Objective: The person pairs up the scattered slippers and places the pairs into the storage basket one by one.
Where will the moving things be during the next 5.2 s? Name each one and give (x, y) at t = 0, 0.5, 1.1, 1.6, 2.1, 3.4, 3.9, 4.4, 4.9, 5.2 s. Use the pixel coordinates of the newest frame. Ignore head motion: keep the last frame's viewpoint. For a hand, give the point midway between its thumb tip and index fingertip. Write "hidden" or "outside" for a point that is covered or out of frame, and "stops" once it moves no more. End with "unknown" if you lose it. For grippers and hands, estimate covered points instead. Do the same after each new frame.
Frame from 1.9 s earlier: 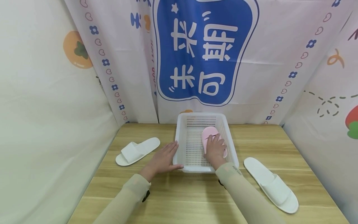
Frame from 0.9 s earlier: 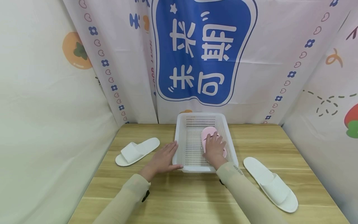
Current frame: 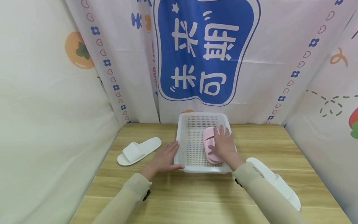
white slipper: (277, 183) (277, 183) (277, 183) (277, 183) (277, 183) (268, 180) stops
right hand: (207, 137) (213, 139) (228, 145) (239, 150) (252, 158) (263, 183) (263, 186) (266, 186) stops

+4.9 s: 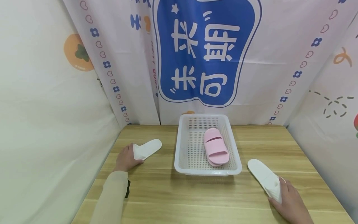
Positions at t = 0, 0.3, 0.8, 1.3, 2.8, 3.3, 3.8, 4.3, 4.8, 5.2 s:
white slipper: (140, 152) (140, 152) (140, 152) (139, 151) (142, 142) (145, 140) (148, 139) (152, 138) (156, 137) (160, 136)
white slipper: (272, 185) (272, 186) (273, 182) (278, 176) (281, 158) (282, 155) (281, 152) (279, 148) (274, 144) (270, 142)
left hand: (133, 152) (134, 152) (133, 152) (132, 151) (133, 144) (136, 142) (139, 140) (142, 140) (146, 138) (149, 138)
right hand: (269, 188) (269, 188) (270, 185) (275, 180) (279, 161) (279, 157) (279, 155) (276, 151) (272, 148) (268, 147)

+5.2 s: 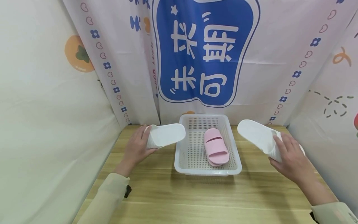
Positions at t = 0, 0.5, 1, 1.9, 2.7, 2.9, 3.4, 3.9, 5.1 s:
white slipper: (159, 136) (163, 137) (168, 137) (177, 138) (182, 139) (183, 140) (185, 140) (188, 142) (188, 144)
white slipper: (269, 141) (265, 139) (260, 139) (253, 138) (249, 138) (247, 138) (241, 139) (233, 141) (223, 145)
left hand: (149, 138) (153, 139) (159, 139) (167, 140) (172, 141) (173, 141) (175, 142) (178, 143) (183, 146)
right hand: (268, 146) (263, 145) (258, 144) (252, 143) (249, 144) (247, 144) (241, 145) (233, 148) (223, 151)

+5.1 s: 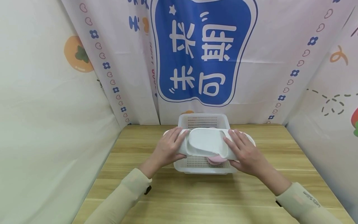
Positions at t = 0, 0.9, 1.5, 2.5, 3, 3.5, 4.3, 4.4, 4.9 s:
white slipper: (187, 142) (189, 142) (190, 143) (192, 143) stops
white slipper: (222, 143) (217, 145) (215, 146) (214, 146) (212, 146) stops
left hand: (182, 144) (184, 144) (186, 145) (190, 145) (191, 145) (193, 146) stops
right hand: (222, 149) (216, 150) (213, 151) (208, 152) (205, 152) stops

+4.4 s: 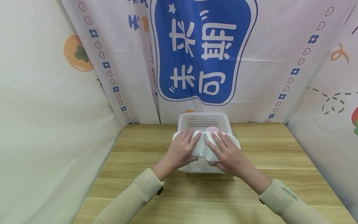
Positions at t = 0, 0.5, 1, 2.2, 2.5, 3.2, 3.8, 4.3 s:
right hand: (202, 151) (203, 152) (202, 152) (204, 155) (206, 157) (207, 161) stops

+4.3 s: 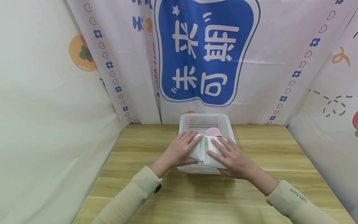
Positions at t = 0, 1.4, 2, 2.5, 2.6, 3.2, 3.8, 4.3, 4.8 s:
white slipper: (197, 148) (200, 139) (201, 134) (200, 131) (200, 130) (198, 126) stops
white slipper: (211, 152) (216, 147) (217, 144) (213, 142) (213, 141) (209, 138) (205, 137) (203, 136) (200, 136)
left hand: (196, 150) (182, 145) (178, 150) (176, 151) stops
right hand: (207, 161) (212, 154) (211, 149) (207, 146) (207, 145) (204, 140) (200, 138) (198, 136) (194, 136)

